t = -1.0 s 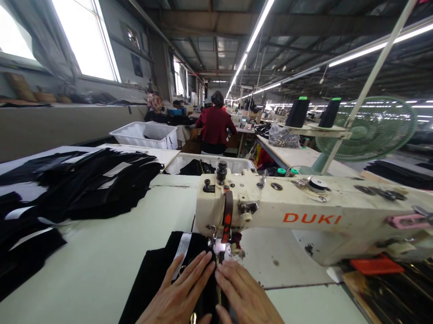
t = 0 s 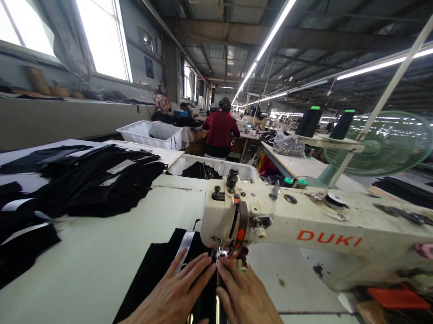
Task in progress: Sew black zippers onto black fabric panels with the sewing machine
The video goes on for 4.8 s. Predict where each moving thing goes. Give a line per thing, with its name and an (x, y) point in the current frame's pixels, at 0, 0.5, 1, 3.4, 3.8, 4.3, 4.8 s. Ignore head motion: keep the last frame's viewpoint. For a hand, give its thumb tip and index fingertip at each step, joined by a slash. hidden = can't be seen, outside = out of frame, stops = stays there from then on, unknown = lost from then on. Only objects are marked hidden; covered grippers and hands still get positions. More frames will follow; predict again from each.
black zipper with gold teeth: (219, 300) outside outside (221, 293) (220, 295) outside (218, 290)
black fabric panel with white label and leather trim: (173, 288) outside outside hidden (173, 281) (165, 303) (170, 272)
left hand: (198, 311)/(220, 268) outside/(219, 304) outside unknown
right hand: (218, 289)/(217, 262) outside/(224, 295) outside (230, 254)/(225, 254) (231, 254)/(225, 253) (233, 259)/(228, 247) (231, 290)/(213, 269)

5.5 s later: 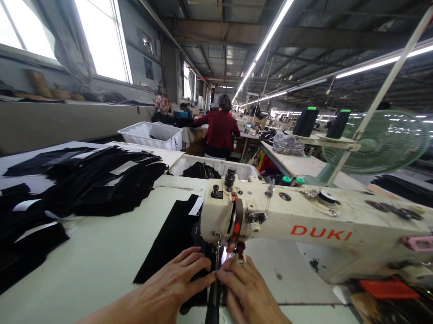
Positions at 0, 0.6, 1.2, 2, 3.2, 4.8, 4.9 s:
black zipper with gold teeth: (216, 265) (217, 255) (217, 252) (202, 242) hidden (215, 299) (216, 312)
black fabric panel with white label and leather trim: (177, 243) (180, 232) (180, 228) (169, 268) hidden (269, 299) (269, 314)
left hand: outside/(222, 278) outside/(220, 264) (206, 317)/(219, 258) (193, 299)/(191, 275) (77, 192)/(69, 201) unknown
right hand: (232, 287)/(213, 276) (230, 281)/(216, 263) (231, 279)/(216, 256) (221, 282)/(202, 276) unknown

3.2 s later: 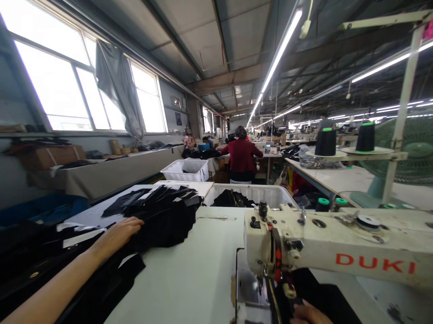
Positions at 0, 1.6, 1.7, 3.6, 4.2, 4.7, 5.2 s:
plain black fabric panel: (154, 225) hidden hidden outside outside outside (225, 321)

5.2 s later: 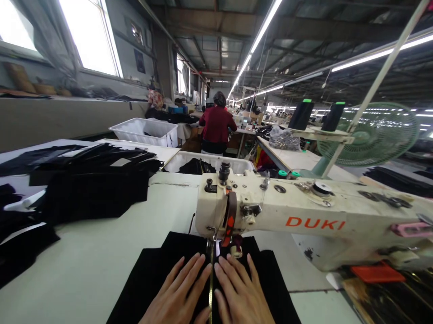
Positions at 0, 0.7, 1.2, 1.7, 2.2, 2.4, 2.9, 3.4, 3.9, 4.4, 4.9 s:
black zipper with gold teeth: (211, 290) (211, 285) (211, 284) (215, 277) (215, 273) (214, 286) (217, 311) (219, 306) (216, 311) (221, 320) (218, 314)
black fabric panel with white label and leather trim: (254, 286) (253, 280) (253, 278) (255, 272) (256, 269) (258, 281) (267, 311) (268, 299) (269, 320) outside (273, 322)
plain black fabric panel: (164, 283) (166, 279) (166, 279) (171, 272) (169, 270) (164, 285) (157, 312) (153, 321) outside outside (158, 323)
left hand: (206, 301)/(211, 268) (209, 302)/(212, 269) (210, 297)/(212, 268) (208, 287)/(213, 256) (207, 282)/(215, 253) (209, 281)/(217, 250) outside outside outside outside outside
right hand: (223, 284)/(214, 265) (219, 284)/(213, 269) (219, 282)/(214, 268) (220, 267)/(213, 254) (221, 267)/(213, 252) (223, 265)/(213, 250) outside outside outside unknown

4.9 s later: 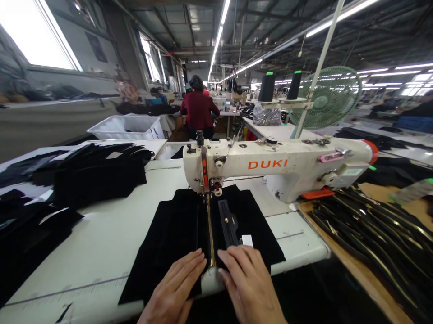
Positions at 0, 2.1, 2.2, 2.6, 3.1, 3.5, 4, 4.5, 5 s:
black zipper with gold teeth: (210, 229) (207, 204) (205, 199) (205, 199) (205, 204) (206, 202) stops
black fabric panel with white label and leather trim: (244, 225) (237, 201) (237, 198) (236, 194) (240, 197) (240, 197) (240, 197) (239, 196) (239, 192)
plain black fabric panel: (172, 239) hidden (173, 202) (174, 196) stops
right hand: (224, 270)/(217, 263) (209, 221)/(206, 223) (209, 216)/(207, 218) (208, 207)/(203, 206) (211, 211)/(208, 207) (215, 212)/(209, 204) (212, 209)/(212, 200) (211, 204)/(206, 201) (213, 198)/(211, 198)

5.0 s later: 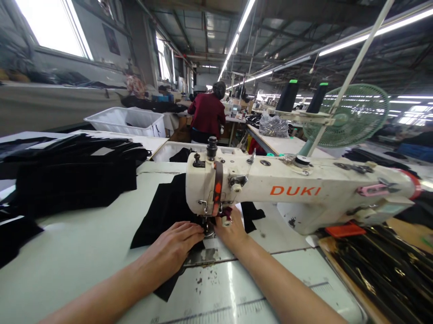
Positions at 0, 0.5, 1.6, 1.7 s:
left hand: (188, 244)/(209, 240) (191, 240)/(210, 239) (195, 231)/(203, 229) (196, 230)/(201, 230)
right hand: (215, 218)/(212, 218) (214, 232)/(208, 230) (211, 228)/(208, 228) (211, 227)/(208, 229)

